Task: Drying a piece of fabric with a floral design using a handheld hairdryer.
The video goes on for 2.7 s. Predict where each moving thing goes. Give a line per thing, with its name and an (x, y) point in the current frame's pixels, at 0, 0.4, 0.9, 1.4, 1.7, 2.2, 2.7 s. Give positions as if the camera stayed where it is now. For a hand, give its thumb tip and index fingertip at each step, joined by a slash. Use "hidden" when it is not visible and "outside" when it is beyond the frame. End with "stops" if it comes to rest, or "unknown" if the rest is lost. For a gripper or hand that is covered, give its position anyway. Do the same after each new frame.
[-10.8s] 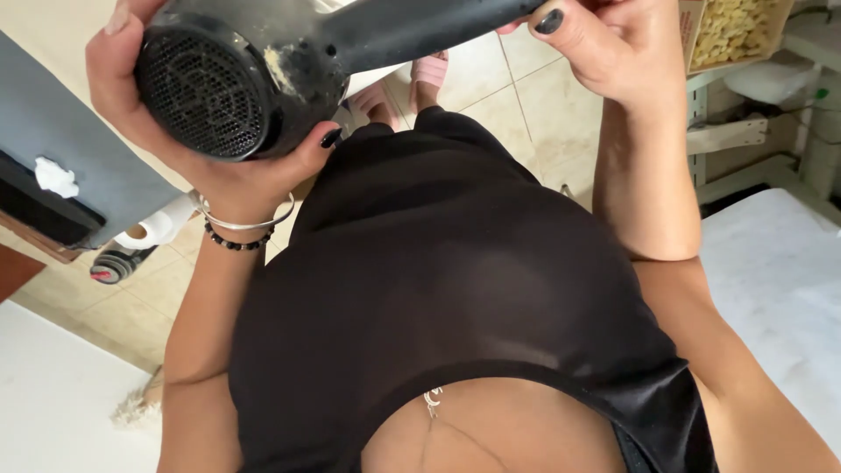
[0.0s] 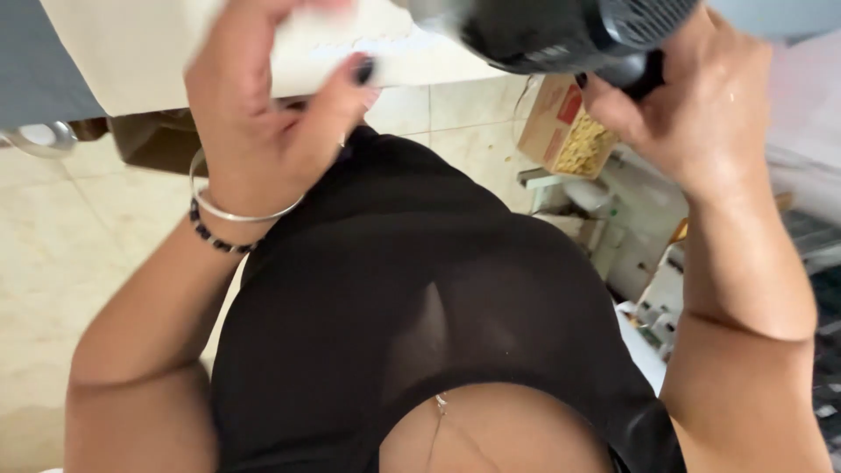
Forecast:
black hair dryer: (559, 32) outside (608, 0) (509, 7) (452, 21) (443, 30) outside
right hand: (591, 67)/(670, 47) (608, 69)/(660, 72) (604, 84)/(666, 102) (531, 84)/(621, 81) (485, 80)/(565, 63) (477, 88)/(566, 34) (480, 52)/(582, 34)

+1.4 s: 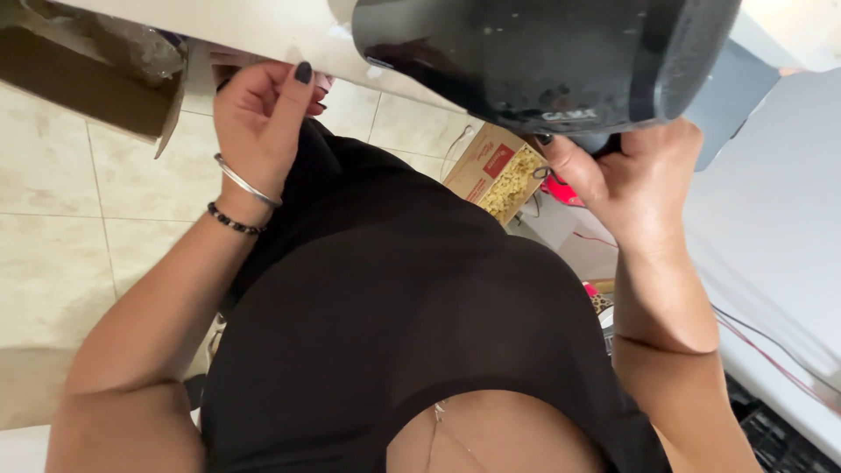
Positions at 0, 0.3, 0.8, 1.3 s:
black hair dryer: (552, 66) (503, 57) (496, 62) (532, 30)
left hand: (310, 71)/(318, 83) (305, 64)/(312, 86) (308, 62)/(314, 85) (308, 41)/(318, 95)
right hand: (555, 140)/(623, 162) (518, 123)/(591, 132) (516, 127)/(605, 108) (532, 96)/(629, 114)

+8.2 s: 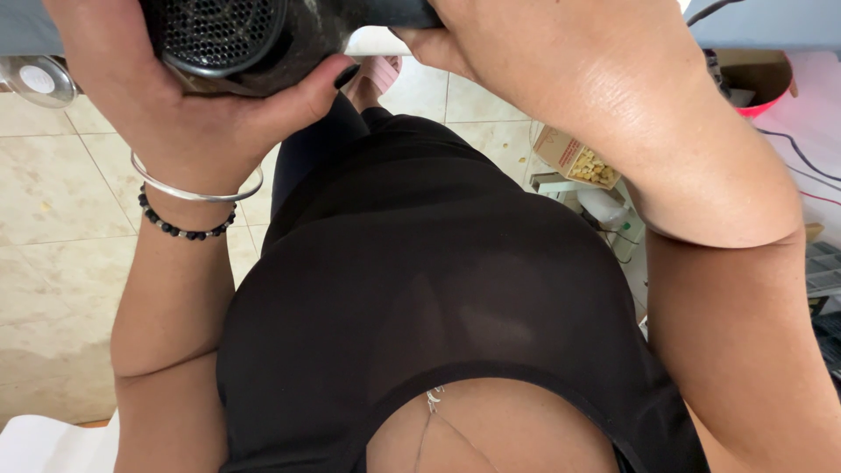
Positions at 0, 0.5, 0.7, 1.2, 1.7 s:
right hand: (461, 38)/(515, 11) (461, 50)/(518, 26) (461, 53)/(520, 28) (460, 57)/(524, 33) (461, 67)/(531, 45)

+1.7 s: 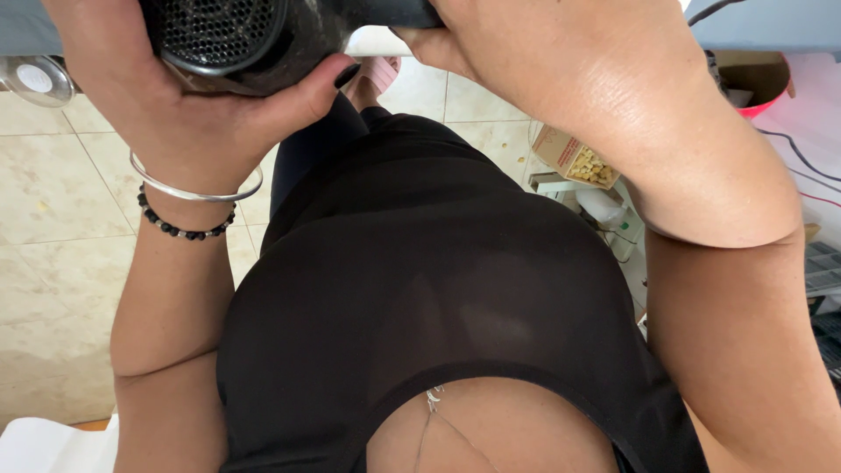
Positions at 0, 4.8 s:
black hair dryer: (276, 37) outside
left hand: (349, 38)/outside outside

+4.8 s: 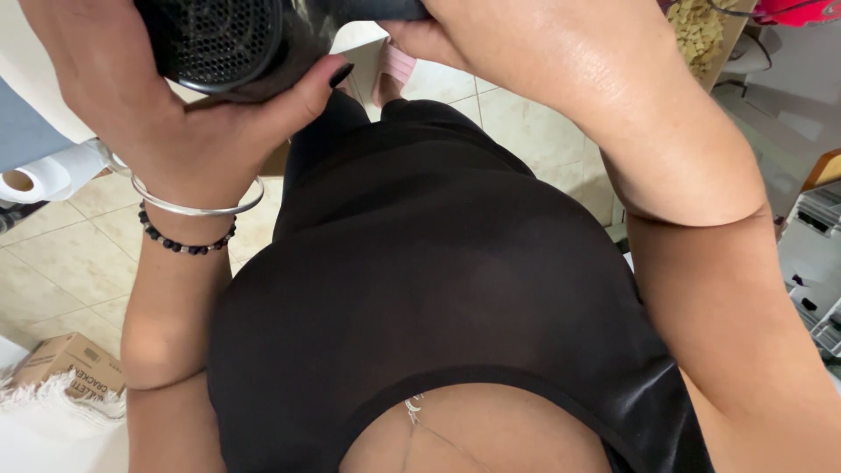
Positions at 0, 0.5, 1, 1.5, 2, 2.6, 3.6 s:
black hair dryer: (263, 39) (264, 44) (436, 91) (515, 45) (502, 43) (510, 37) (512, 35)
left hand: (331, 36)/outside (332, 76)/(258, 27) (346, 165)/(354, 158) (385, 141)/(397, 147) (387, 135)/(398, 150) (391, 135)/(400, 152) (400, 137)/(393, 161)

